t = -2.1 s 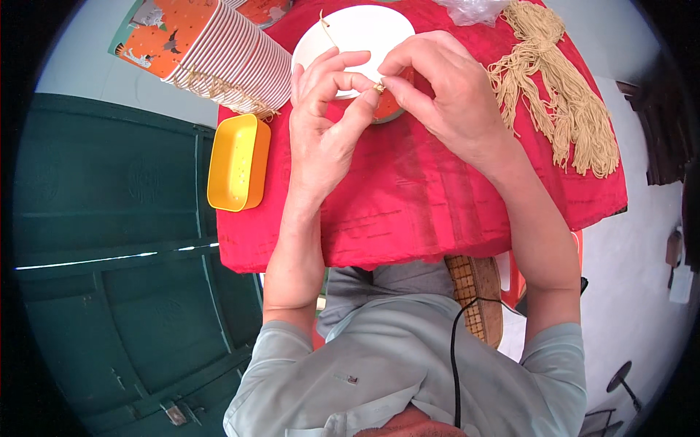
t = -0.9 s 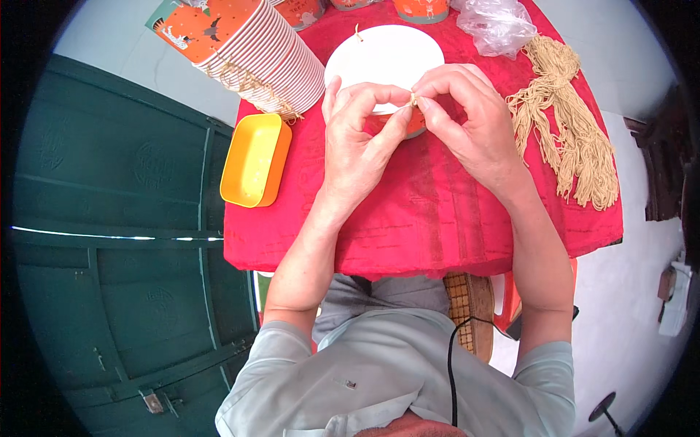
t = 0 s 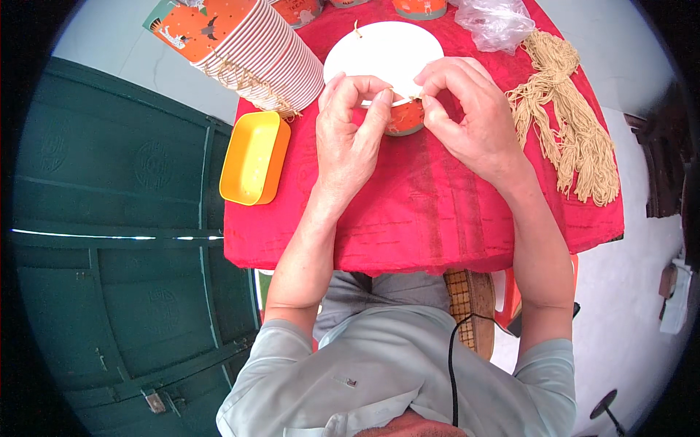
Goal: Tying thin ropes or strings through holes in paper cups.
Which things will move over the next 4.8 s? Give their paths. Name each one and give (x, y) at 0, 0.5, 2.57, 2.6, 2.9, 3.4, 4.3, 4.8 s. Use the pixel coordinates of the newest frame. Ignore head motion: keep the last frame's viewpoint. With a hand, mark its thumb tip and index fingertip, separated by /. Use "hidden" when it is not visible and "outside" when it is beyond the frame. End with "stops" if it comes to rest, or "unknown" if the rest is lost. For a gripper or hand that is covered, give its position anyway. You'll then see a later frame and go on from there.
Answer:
orange printed paper cup: (386, 72) (387, 72) (362, 82) (360, 80) (359, 85) (322, 67) (179, 11) (199, 20)
thin tan string: (406, 98) (408, 99) (370, 86) (369, 82) (322, 87) (266, 104) (189, 27) hidden
left hand: (389, 98)/(387, 99) (383, 92)/(379, 89) (350, 118)/(346, 105) (346, 116)/(343, 103) (298, 103)/(310, 94) (209, 81)/(259, 58) (384, 116)/(376, 119) (388, 117)/(378, 120)
right hand: (432, 99)/(438, 94) (436, 109)/(442, 104) (406, 108)/(431, 31) (403, 112)/(435, 29) (395, 167)/(435, 33) (363, 153)/outside (114, 15)/outside (144, 19)/outside

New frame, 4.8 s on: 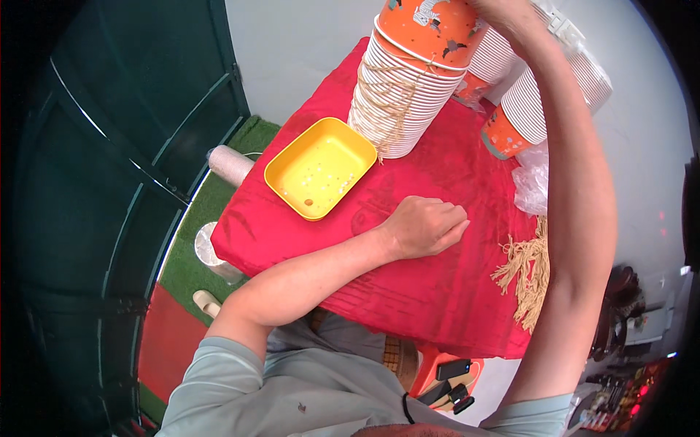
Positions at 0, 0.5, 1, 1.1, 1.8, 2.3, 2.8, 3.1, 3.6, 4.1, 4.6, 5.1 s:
orange printed paper cup: (432, 27) (428, 37) (446, 55) stops
orange printed paper cup: hidden hidden hidden hidden hidden hidden hidden hidden (573, 71) (563, 67) (591, 69) (475, 207)
left hand: (462, 225)/(455, 223) (461, 226)/(454, 224) (451, 213)/(445, 211) (451, 210)/(441, 208) (449, 209)/(438, 207) (447, 203)/(441, 200) (444, 206)/(450, 204) (448, 201)/(440, 206) (452, 218)/(429, 225) (448, 220)/(431, 224) (443, 223)/(429, 226) (446, 182)/(448, 159)
right hand: outside outside/(447, 9) (503, 29)/(498, 12) (522, 210)/(466, 189) outside (444, 436)/(417, 436) (415, 249)/(414, 233) (503, 162)/(512, 172) (569, 83)/(569, 82) (574, 79)/(576, 81) (613, 65)/(617, 70) (508, 206)/(505, 201)

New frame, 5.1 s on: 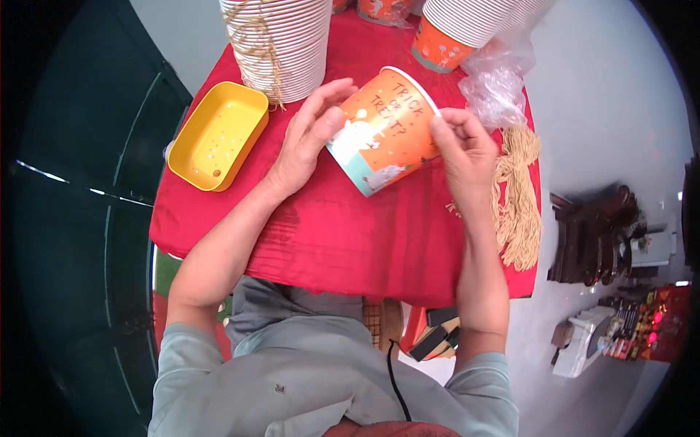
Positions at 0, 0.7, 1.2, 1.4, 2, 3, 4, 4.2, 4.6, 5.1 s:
orange printed paper cup: (382, 130) (384, 134) (377, 130) (371, 122) (360, 127) (354, 131) stops
thin tan string: hidden hidden hidden hidden hidden hidden (442, 210) (420, 206) (401, 199) (403, 206)
left hand: (339, 110)/(350, 85) (332, 99)/(347, 93) (318, 96)/(341, 85) (298, 96)/(319, 72) (279, 99)/(303, 85) (277, 76)/(307, 71) (287, 135)/(283, 69) (316, 189)/(316, 154) (293, 222)/(299, 216) (315, 229)/(304, 194)
right hand: (437, 121)/(433, 115) (438, 140)/(423, 153) (425, 164)/(424, 156) (400, 180)/(396, 172) (367, 193)/(378, 186) (475, 155)/(474, 141) (350, 239)/(347, 234) (332, 226)/(332, 220) (319, 226)/(320, 218) (327, 230)/(327, 223)

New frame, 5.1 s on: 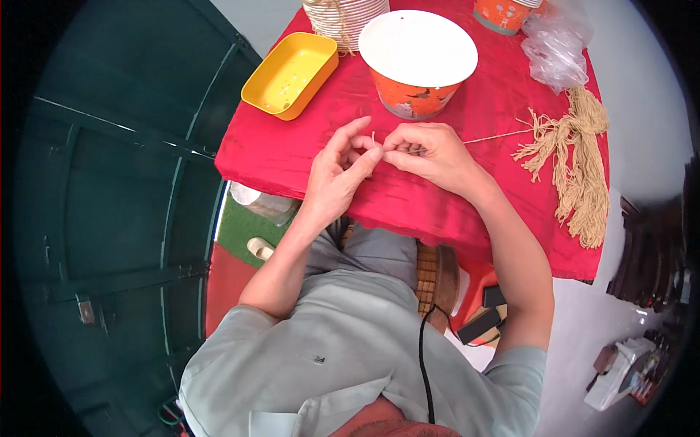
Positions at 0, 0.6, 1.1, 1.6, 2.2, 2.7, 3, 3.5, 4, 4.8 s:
thin tan string: (468, 142) (469, 141) (423, 134) (455, 133) (459, 136) (448, 146) (476, 140) (474, 141) (481, 139) (480, 141)
left hand: (378, 154)/(370, 123) (352, 152)/(350, 151) (295, 155)/(295, 155) (367, 169)/(358, 168) (369, 165)/(364, 164) (364, 166)/(361, 164) (372, 162)/(369, 158) (391, 168)/(388, 167) (377, 143)/(388, 157) (397, 161)/(399, 171)
right hand: (389, 157)/(390, 152) (386, 160)/(390, 154) (452, 133)/(454, 137) (524, 90)/(540, 116) (540, 90)/(557, 122) (570, 70)/(573, 79) (385, 166)/(384, 139) (403, 169)/(403, 163) (417, 159)/(413, 157) (414, 167)/(416, 162)

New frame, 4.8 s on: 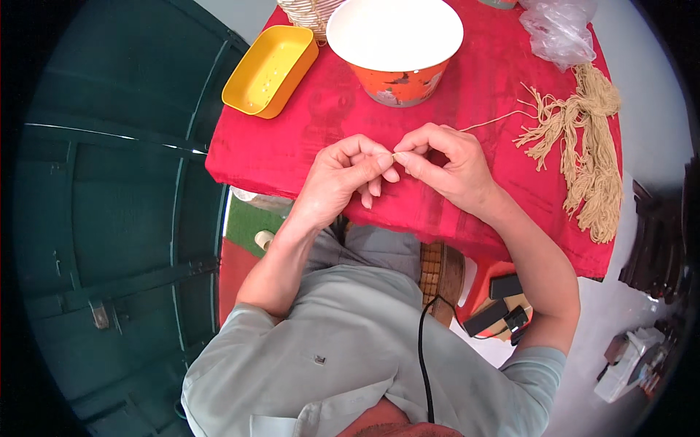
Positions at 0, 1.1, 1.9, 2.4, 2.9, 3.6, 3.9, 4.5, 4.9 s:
orange printed paper cup: (396, 47) (460, 25) (465, 31) (464, 33) (461, 37) (453, 32) stops
thin tan string: (476, 126) (516, 103) (462, 56) (461, 56) (470, 116) (466, 114) (466, 114) (478, 114) (457, 63)
left hand: (384, 152)/(387, 162) (419, 15)/(427, 17) (449, 63)/(443, 40) (452, 67)/(448, 38) (447, 56)/(457, 48) (447, 51)/(460, 50) (455, 59)/(467, 61) (431, 41)/(445, 50) (441, 54)/(442, 59)
right hand: (403, 157)/(405, 151) (536, 31)/(531, 28) (473, 63)/(479, 59) (472, 64)/(477, 58) (472, 67)/(476, 58) (476, 64)/(480, 56) (475, 64)/(480, 57) (475, 63)/(483, 59) (464, 74)/(471, 63)

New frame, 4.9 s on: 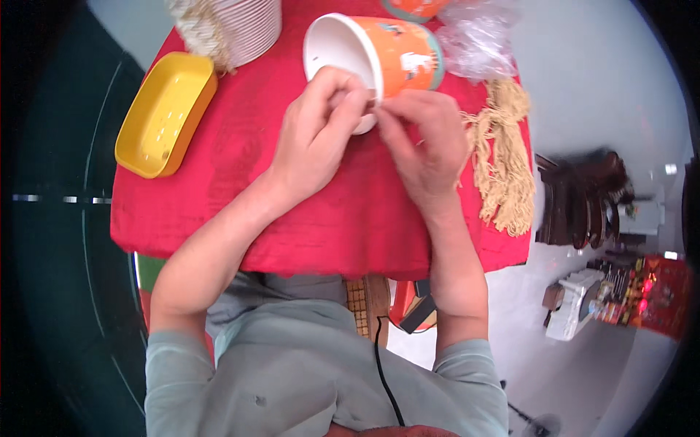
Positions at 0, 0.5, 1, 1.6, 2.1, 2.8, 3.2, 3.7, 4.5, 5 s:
orange printed paper cup: (374, 63) (384, 54) (337, 52) (347, 61) (354, 57) (376, 92) (397, 98) (422, 111) (409, 102) (371, 100)
thin tan string: (373, 104) (367, 103) (360, 102) (370, 97) (415, 99) (448, 35) (452, 53) (465, 57) (452, 52) (420, 136)
left hand: (357, 94)/(355, 98) (354, 116)/(353, 99) (356, 112)/(373, 47) (361, 109)/(361, 100) (361, 92)/(353, 89) (367, 108)/(362, 110) (391, 100)/(386, 101) (405, 111)/(404, 108) (413, 133)/(403, 130) (404, 137)/(400, 134)
right hand: (379, 114)/(391, 105) (366, 115)/(374, 104) (381, 102)/(370, 96) (380, 101)/(377, 96) (477, 102)/(449, 91) outside (549, 1)/outside (562, 43)/outside (510, 2)/outside outside

